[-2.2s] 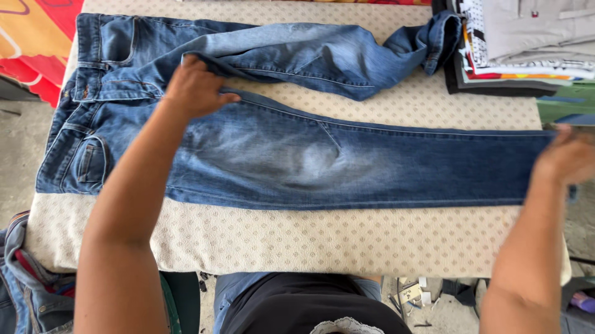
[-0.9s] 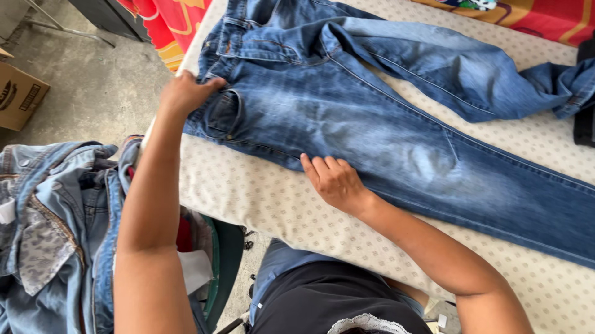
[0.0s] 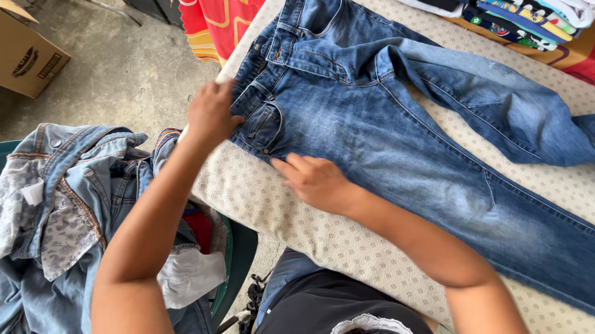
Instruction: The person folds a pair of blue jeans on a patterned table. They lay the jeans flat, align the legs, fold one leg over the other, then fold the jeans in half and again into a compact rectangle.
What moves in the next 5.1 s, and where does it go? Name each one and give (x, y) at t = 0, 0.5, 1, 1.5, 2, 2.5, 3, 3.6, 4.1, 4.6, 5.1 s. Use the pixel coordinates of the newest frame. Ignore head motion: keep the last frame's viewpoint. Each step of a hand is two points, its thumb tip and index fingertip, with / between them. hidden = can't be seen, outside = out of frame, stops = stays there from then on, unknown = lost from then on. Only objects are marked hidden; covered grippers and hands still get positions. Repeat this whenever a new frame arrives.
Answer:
left hand: (239, 120)/(229, 81) (270, 136)/(278, 131) (266, 139)/(257, 136) (285, 150)/(282, 148) (307, 155)/(306, 151) (314, 159)/(317, 154) (283, 141)/(281, 134) (293, 79)/(268, 80) (284, 58)/(270, 53) (283, 77)/(261, 73) (242, 94)/(238, 86)
right hand: (286, 185)/(277, 162) (264, 159)/(263, 154) (263, 151)/(266, 146) (263, 146)/(268, 145) (261, 154)/(259, 144) (324, 146)/(319, 130) (315, 176)/(305, 145) (294, 173)/(287, 158) (270, 167)/(278, 169) (317, 185)/(315, 175) (350, 206)/(360, 202)

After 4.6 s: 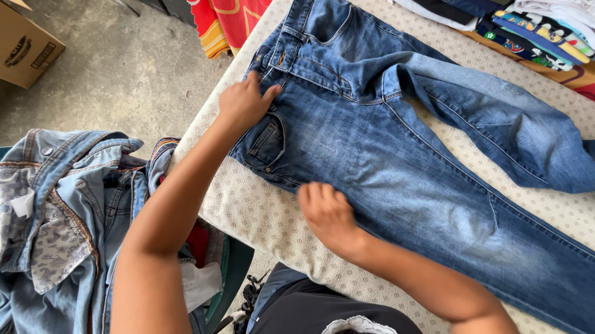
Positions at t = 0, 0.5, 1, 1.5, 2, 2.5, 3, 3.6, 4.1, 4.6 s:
blue jeans: (405, 152) (406, 156) (401, 156) (398, 151) (389, 150) (403, 153) (403, 153) (401, 158) (401, 151) (398, 151)
left hand: (280, 88)/(257, 81) (236, 105)/(232, 97) (234, 117)/(224, 107) (286, 74)/(268, 64) (278, 71)/(261, 69) (254, 63)/(244, 50) (253, 113)/(224, 87) (255, 155)/(266, 153) (259, 163)/(254, 160) (266, 164)/(261, 162)
right hand: (313, 203)/(311, 194) (347, 227)/(357, 223) (338, 246)/(344, 240) (377, 80)/(392, 90) (378, 80)/(396, 78) (286, 180)/(276, 149) (280, 180)/(283, 141) (257, 180)/(253, 168) (243, 186)/(245, 180) (242, 180)/(245, 176)

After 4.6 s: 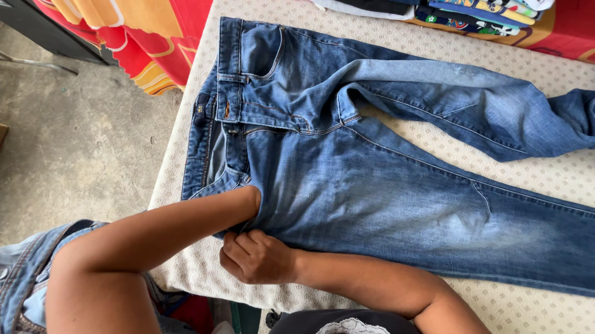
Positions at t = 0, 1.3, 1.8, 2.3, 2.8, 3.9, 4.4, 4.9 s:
blue jeans: (379, 165) (384, 169) (369, 164) (374, 151) (372, 163) (385, 168) (370, 168) (371, 162)
left hand: (253, 207)/(247, 207) (238, 130)/(215, 96) (302, 132)/(327, 108) (348, 102)/(335, 92) (473, 220)/(480, 188) (443, 294)/(493, 287) (295, 250)/(325, 230) (242, 239)/(271, 211)
right hand: (227, 254)/(230, 247) (306, 168)/(313, 140) (390, 182)/(402, 149) (558, 209)/(584, 190) outside (574, 305)/(542, 271) outside outside

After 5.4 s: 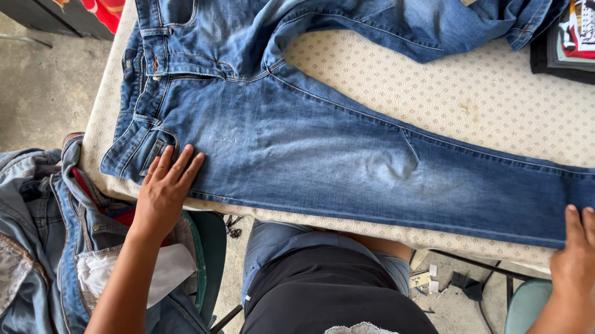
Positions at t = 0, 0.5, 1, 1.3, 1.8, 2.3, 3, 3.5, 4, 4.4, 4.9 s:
blue jeans: (311, 119) (307, 118) (307, 113) (306, 130) (315, 137) (312, 140) (309, 138) (310, 133) stops
left hand: (179, 180)/(202, 152) (307, 170)/(316, 140) (329, 173)/(333, 130) (211, 32)/(180, 1) (160, 5)/(136, 6) (147, 8)/(131, 10) (296, 29)/(298, 2) (261, 12)/outside (299, 62)/(305, 56) (299, 57)/(311, 45) outside
right hand: (571, 243)/(572, 212) outside (552, 165)/(555, 144) (421, 75)/(414, 53) (402, 54)/(396, 50) (456, 85)/(458, 87) (464, 44)/(497, 18) (588, 129)/outside (591, 152)/outside outside outside

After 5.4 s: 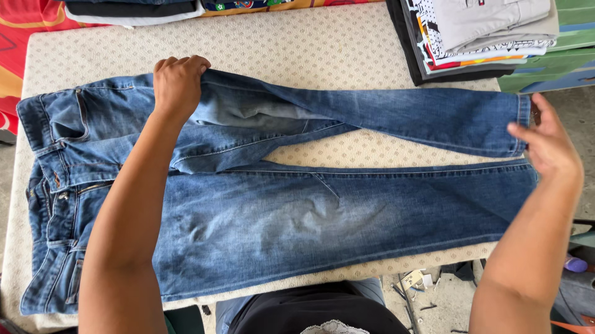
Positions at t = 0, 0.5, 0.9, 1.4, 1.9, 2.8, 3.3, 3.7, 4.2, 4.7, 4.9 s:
blue jeans: (237, 192) (241, 198) (240, 201) (237, 199) (238, 200) (199, 209) (215, 201) (220, 206) (233, 204) (213, 211) (216, 210)
left hand: (202, 65)/(206, 67) (217, 62)/(221, 63) (279, 85)/(271, 78) (274, 75)/(267, 73) (216, 69)/(198, 68) (128, 64)/(121, 70) (69, 101)/(40, 106) (36, 101)/outside (30, 140)/(8, 145) (42, 135)/(0, 135) (43, 135)/(31, 140)
right hand: (511, 129)/(528, 96) (566, 109)/(568, 97) (521, 110)/(522, 94) (524, 102)/(543, 96) (475, 79)/(488, 63) (204, 178)/(204, 179) (252, 159)/(239, 153) (252, 159)/(241, 160) (104, 150)/(88, 148) (94, 180)/(72, 164) (93, 183)/(74, 161)

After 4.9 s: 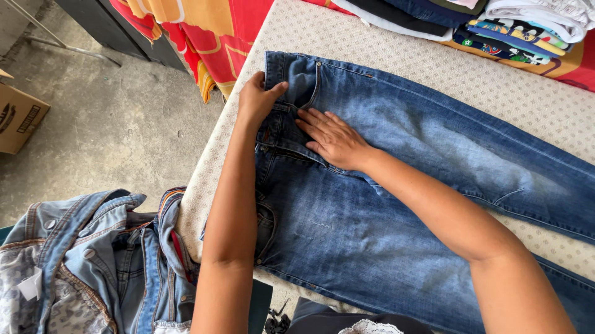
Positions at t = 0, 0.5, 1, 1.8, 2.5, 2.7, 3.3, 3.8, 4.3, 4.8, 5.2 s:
blue jeans: (395, 223) (390, 220) (387, 220) (388, 213) (399, 212) (391, 215) (410, 218) (407, 224) (417, 238) (439, 231) (442, 162)
left hand: (287, 87)/(268, 85) (291, 68)/(279, 54) (330, 79)/(323, 56) (278, 39)/(270, 29) (268, 75)/(247, 53) (268, 80)/(243, 62) (377, 248)/(388, 232) (336, 303)/(377, 292) (247, 250)/(270, 238) (255, 171)/(268, 173) (317, 37)/(326, 32)
right hand: (307, 146)/(299, 120) (331, 159)/(331, 148) (319, 94)/(325, 97) (364, 49)/(353, 43) (389, 74)/(399, 55) (415, 135)/(421, 110) (435, 328)/(437, 293) outside/(478, 317) outside outside outside

